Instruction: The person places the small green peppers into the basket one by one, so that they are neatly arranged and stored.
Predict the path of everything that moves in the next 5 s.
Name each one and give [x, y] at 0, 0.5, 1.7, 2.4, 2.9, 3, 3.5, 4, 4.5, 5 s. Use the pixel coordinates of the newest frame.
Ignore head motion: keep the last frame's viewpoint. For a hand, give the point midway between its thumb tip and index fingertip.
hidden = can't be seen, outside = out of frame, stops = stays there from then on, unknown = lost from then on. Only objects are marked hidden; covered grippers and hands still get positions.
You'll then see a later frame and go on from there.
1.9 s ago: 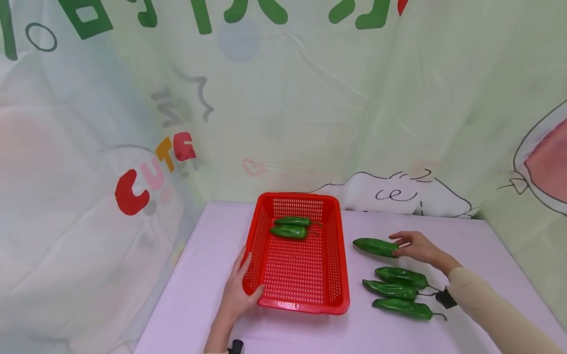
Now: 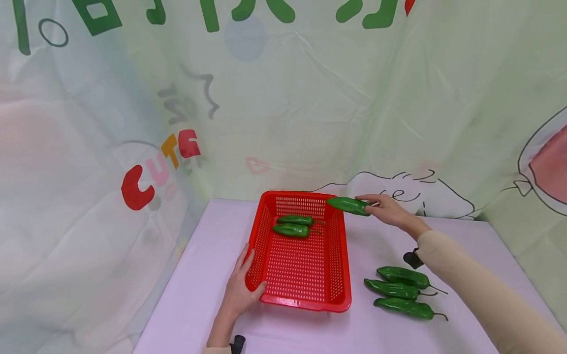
green pepper: [348, 206] [315, 203] [285, 221] [286, 232] [286, 235] [286, 236] [287, 238] [288, 240] stops
right hand: [372, 204] [339, 200] [307, 218] [307, 228] [308, 231] [308, 231] [311, 235] [311, 231] [309, 221] [319, 216]

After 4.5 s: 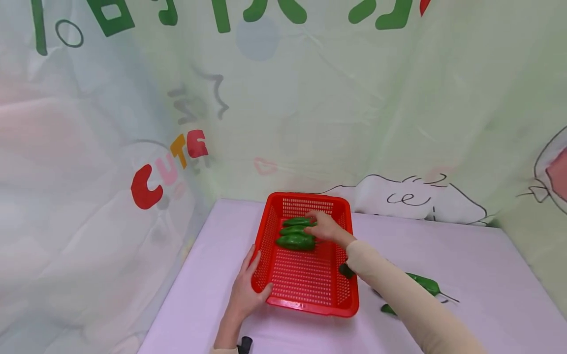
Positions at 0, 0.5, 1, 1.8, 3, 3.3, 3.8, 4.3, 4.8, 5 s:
green pepper: [422, 283] [422, 283] [422, 283] [422, 283] [422, 283] [423, 286] [422, 286] [423, 285] [421, 272] [420, 269]
right hand: [317, 223] [326, 219] [348, 225] [398, 237] [442, 273] [443, 280] [445, 286] [447, 283] [443, 271] [440, 266]

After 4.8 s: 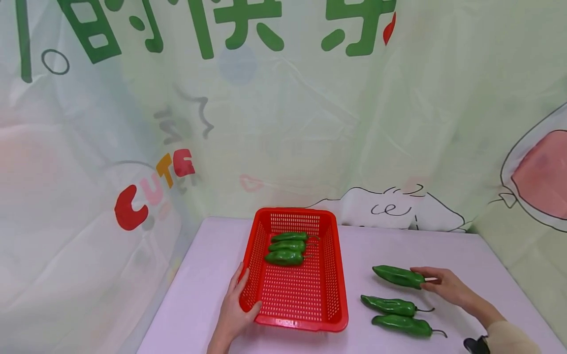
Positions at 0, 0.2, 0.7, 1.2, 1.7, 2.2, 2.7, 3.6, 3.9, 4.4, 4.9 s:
green pepper: [400, 276] [397, 273] [391, 254] [373, 238] [347, 229] [325, 230] [306, 234] [282, 247] [281, 255] [281, 260] [282, 265]
right hand: [427, 277] [424, 272] [418, 254] [400, 237] [373, 227] [350, 227] [334, 232] [309, 244] [308, 249] [307, 257] [308, 261]

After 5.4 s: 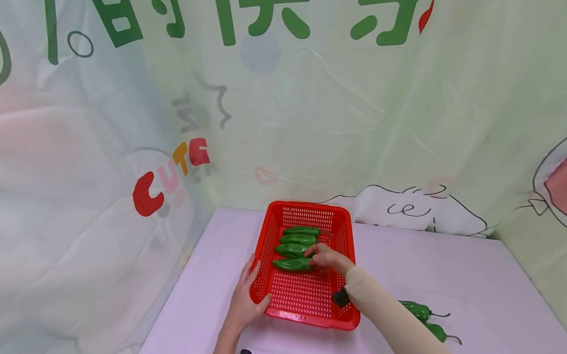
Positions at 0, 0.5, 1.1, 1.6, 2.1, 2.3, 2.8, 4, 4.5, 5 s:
right hand: [321, 260] [323, 260] [326, 251] [332, 239] [352, 237] [364, 240] [401, 256] [436, 288] [436, 294] [436, 302]

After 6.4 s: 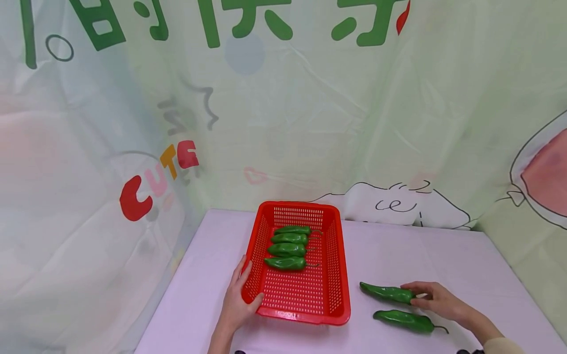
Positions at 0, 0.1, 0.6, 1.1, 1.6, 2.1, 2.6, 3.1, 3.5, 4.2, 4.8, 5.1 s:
green pepper: [388, 293] [388, 291] [387, 282] [385, 265] [371, 255] [353, 248] [334, 242] [312, 240] [296, 241] [279, 247] [280, 258] [282, 262]
right hand: [418, 293] [417, 292] [417, 283] [416, 267] [401, 257] [381, 248] [361, 244] [341, 240] [326, 240] [307, 244] [307, 254] [308, 257]

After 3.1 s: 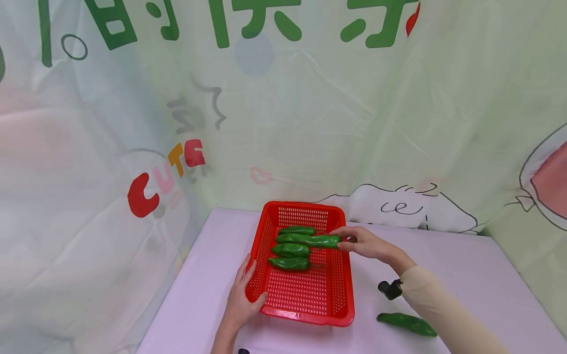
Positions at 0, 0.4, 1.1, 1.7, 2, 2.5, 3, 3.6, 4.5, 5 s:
green pepper: [316, 241] [301, 241] [284, 247] [284, 258] [286, 262] [285, 268] [287, 270] [286, 273] [286, 284] [286, 284]
right hand: [346, 241] [330, 241] [312, 245] [311, 254] [312, 258] [312, 264] [315, 267] [318, 273] [321, 265] [318, 247]

